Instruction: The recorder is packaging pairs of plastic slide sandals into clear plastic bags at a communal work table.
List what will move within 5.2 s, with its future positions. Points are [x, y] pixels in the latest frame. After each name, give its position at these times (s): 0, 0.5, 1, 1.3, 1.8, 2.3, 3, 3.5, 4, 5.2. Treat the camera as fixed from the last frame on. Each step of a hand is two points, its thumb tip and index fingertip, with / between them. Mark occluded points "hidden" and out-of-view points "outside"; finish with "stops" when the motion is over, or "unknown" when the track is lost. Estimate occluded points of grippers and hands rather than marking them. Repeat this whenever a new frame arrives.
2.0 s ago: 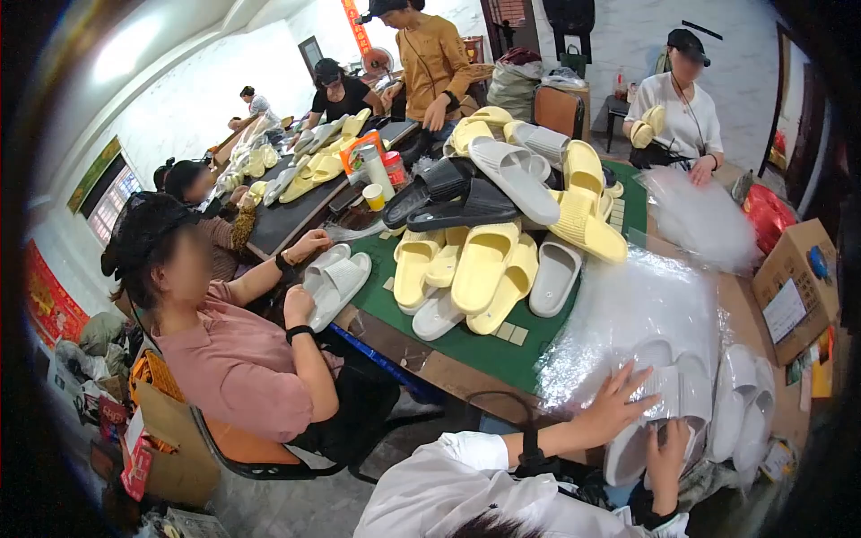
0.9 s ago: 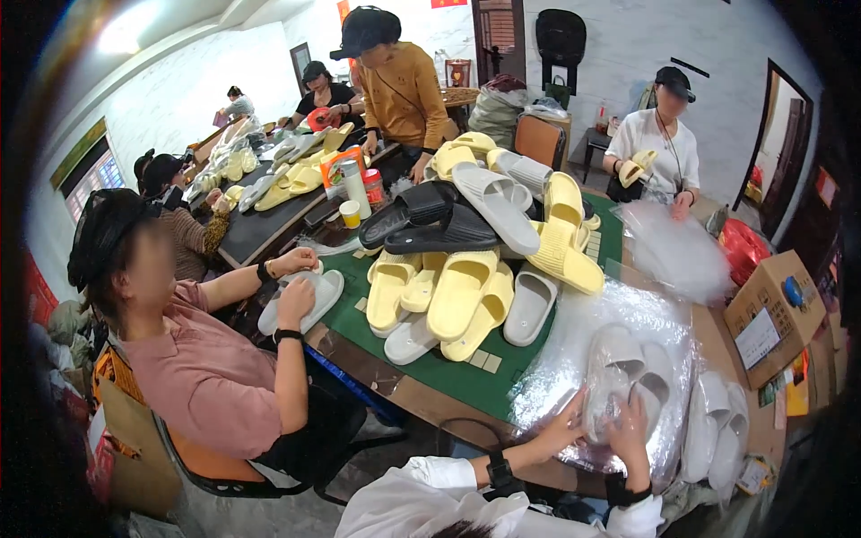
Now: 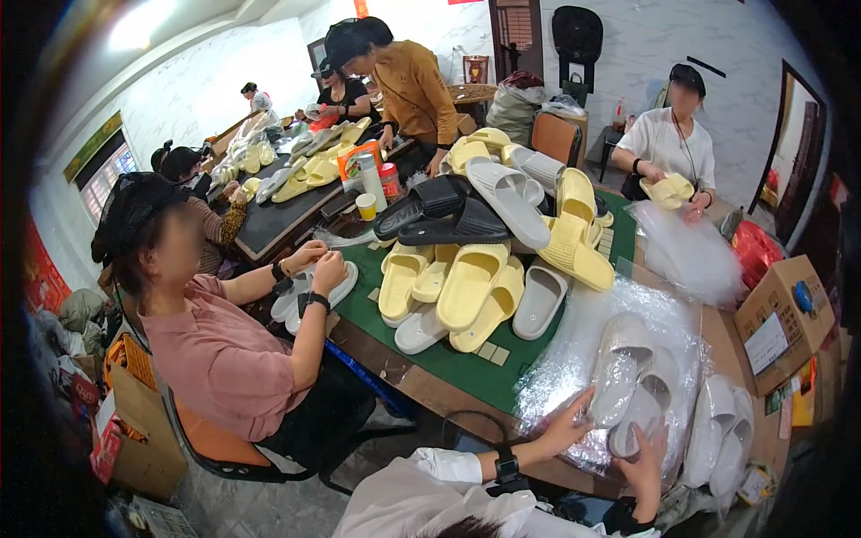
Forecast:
pair of light gray slides: [632, 383] [638, 373] [638, 373] [645, 380] [652, 395] [723, 400] stops
clear plastic bag: [638, 374] [643, 378] [643, 380] [650, 377] [655, 392] [723, 407] stops
left hand: [593, 426]/[593, 390] [594, 424]/[593, 389] [594, 427]/[603, 389] [617, 434]/[628, 401] [609, 465]/[636, 453] [586, 426]/[601, 407] [590, 425]/[602, 406] [593, 421]/[601, 407] [596, 421]/[604, 405] [471, 310]/[457, 287]
right hand: [617, 466]/[638, 427] [614, 441]/[623, 431] [601, 461]/[607, 447] [639, 453]/[619, 446] [657, 434]/[663, 425] [719, 430]/[716, 428] [624, 437]/[630, 420] [589, 450]/[599, 427] [589, 450]/[600, 426] unknown

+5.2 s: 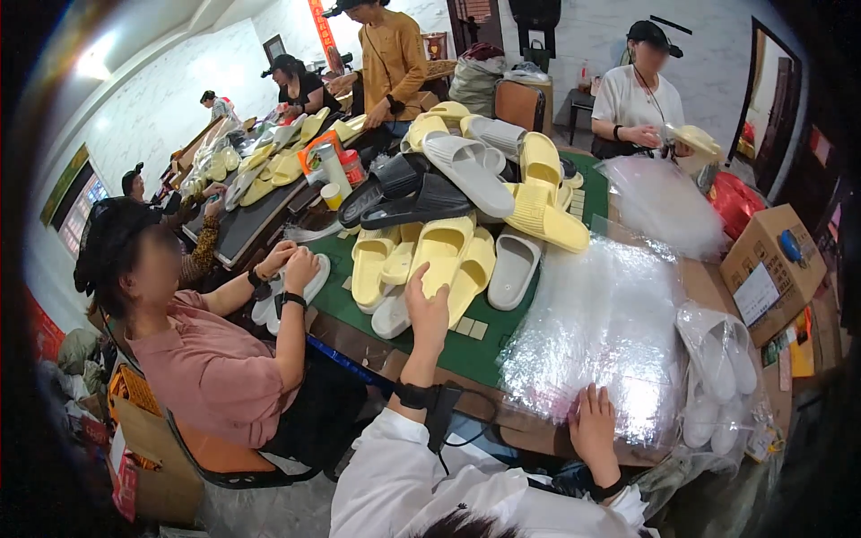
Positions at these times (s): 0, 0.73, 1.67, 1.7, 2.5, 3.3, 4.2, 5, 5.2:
pair of black slides: [406, 194] [406, 197] [392, 178] [390, 175] [620, 274] [601, 331] stops
left hand: [444, 288]/[427, 266] [434, 177]/[392, 167] [405, 174]/[381, 165] [403, 171]/[379, 163] [615, 252]/[597, 248] [612, 408]/[622, 401] [484, 223]/[443, 169] [555, 421]/[560, 411] [556, 416]/[564, 404]

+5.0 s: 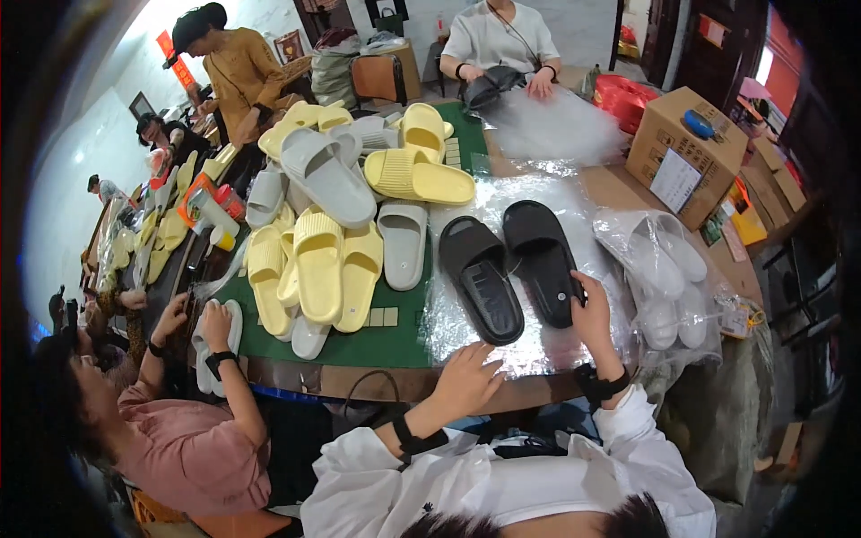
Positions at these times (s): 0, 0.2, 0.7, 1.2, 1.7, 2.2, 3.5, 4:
pair of black slides: [511, 269] [506, 271] [511, 267] [561, 279] [555, 317] [560, 318] [577, 425] [581, 422]
left hand: [500, 379]/[502, 367] [501, 373]/[503, 358] [520, 382]/[527, 353] [525, 380]/[525, 353] [516, 382]/[511, 368] [510, 384]/[509, 368] [524, 363]/[527, 354] [529, 349]/[529, 341]
right hand: [574, 300]/[574, 274] [524, 308]/[520, 291] [513, 271]/[517, 243] [587, 321]/[601, 286] [545, 345]/[546, 320] [554, 350]/[559, 324] [620, 435]/[590, 417] [630, 429]/[599, 414]

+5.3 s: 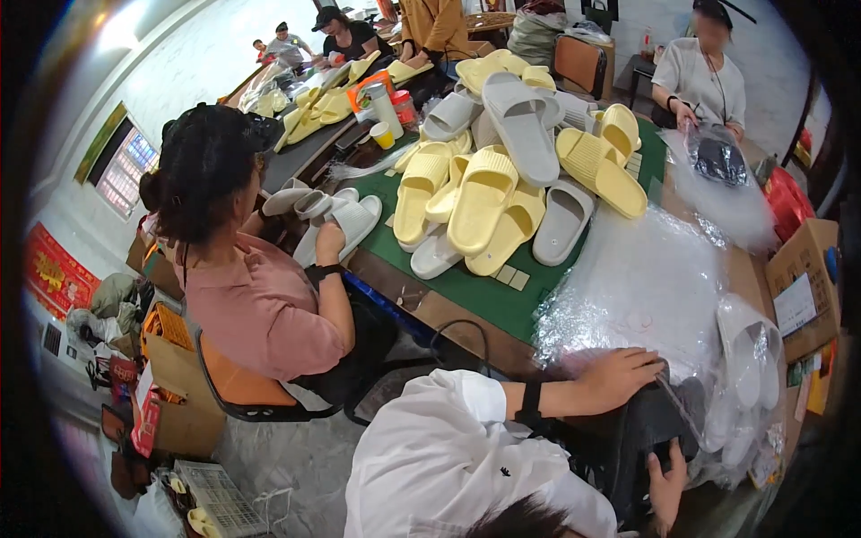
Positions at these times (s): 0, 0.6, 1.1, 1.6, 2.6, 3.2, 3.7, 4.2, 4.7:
pair of black slides: [655, 437] [664, 392] [680, 381] [673, 357] [663, 331] [647, 303] [642, 321] [634, 342] [758, 271]
clear plastic bag: [635, 316] [646, 340] [660, 357] [653, 339] [669, 332] [657, 311] [651, 319] [632, 342] [778, 275]
left hand: [646, 381]/[657, 364] [638, 425]/[659, 403] [627, 446]/[654, 432] [626, 433]/[646, 419] [601, 417]/[622, 412] [599, 416]/[615, 411] [597, 390]/[602, 388] [619, 422]/[629, 419] [502, 244]/[529, 242]
right hand: [650, 461]/[672, 440] [644, 426]/[668, 406] [631, 429]/[652, 413] [660, 388]/[672, 373] [652, 337]/[676, 329] [636, 303]/[662, 285] [607, 432]/[638, 411] [635, 419]/[648, 393] [807, 343]/[817, 316]

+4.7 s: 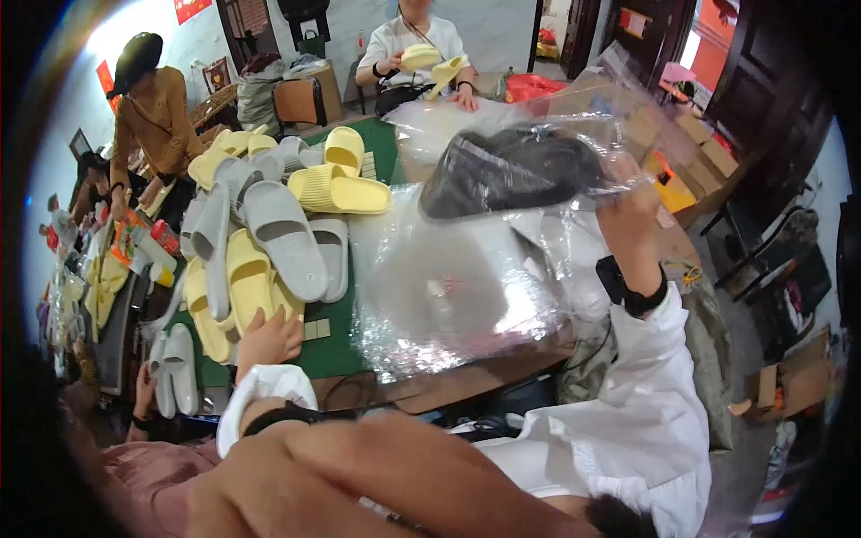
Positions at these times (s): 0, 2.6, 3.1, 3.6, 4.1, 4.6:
pair of black slides: [514, 171] [560, 183] stops
clear plastic bag: [541, 159] [568, 179] stops
pair of light gray slides: [250, 245] [250, 245] [250, 245] [264, 238] [274, 204] [475, 263]
left hand: [266, 311]/[285, 296] [472, 537]/outside [271, 254]/[242, 233] [288, 225]/[262, 205] [271, 208]/[259, 172] [455, 265]/[454, 231]
right hand: [611, 183]/[601, 157] [649, 503]/[706, 522] [464, 373]/[451, 339] [464, 374]/[458, 335] [458, 379]/[457, 335] [455, 376]/[455, 343]

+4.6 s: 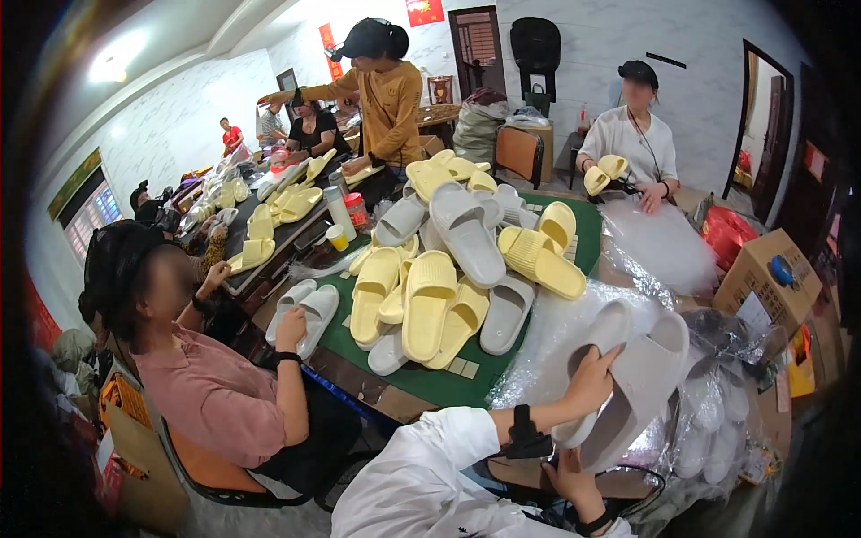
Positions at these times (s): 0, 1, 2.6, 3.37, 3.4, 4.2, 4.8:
pair of light gray slides: [623, 381] [614, 390] [617, 402] [621, 471] [624, 472] [602, 502] [604, 501]
left hand: [605, 375]/[619, 344] [551, 428]/[555, 413] [552, 447]/[558, 423] [567, 423]/[571, 415] [569, 422]/[571, 415] [564, 443]/[589, 429] [572, 443]/[585, 430]
right hand: [544, 466]/[562, 439] [580, 423]/[581, 400] [615, 404]/[628, 398] [628, 501]/[626, 479] [630, 500]/[628, 479] [632, 530]/[615, 517] [633, 524]/[619, 518]

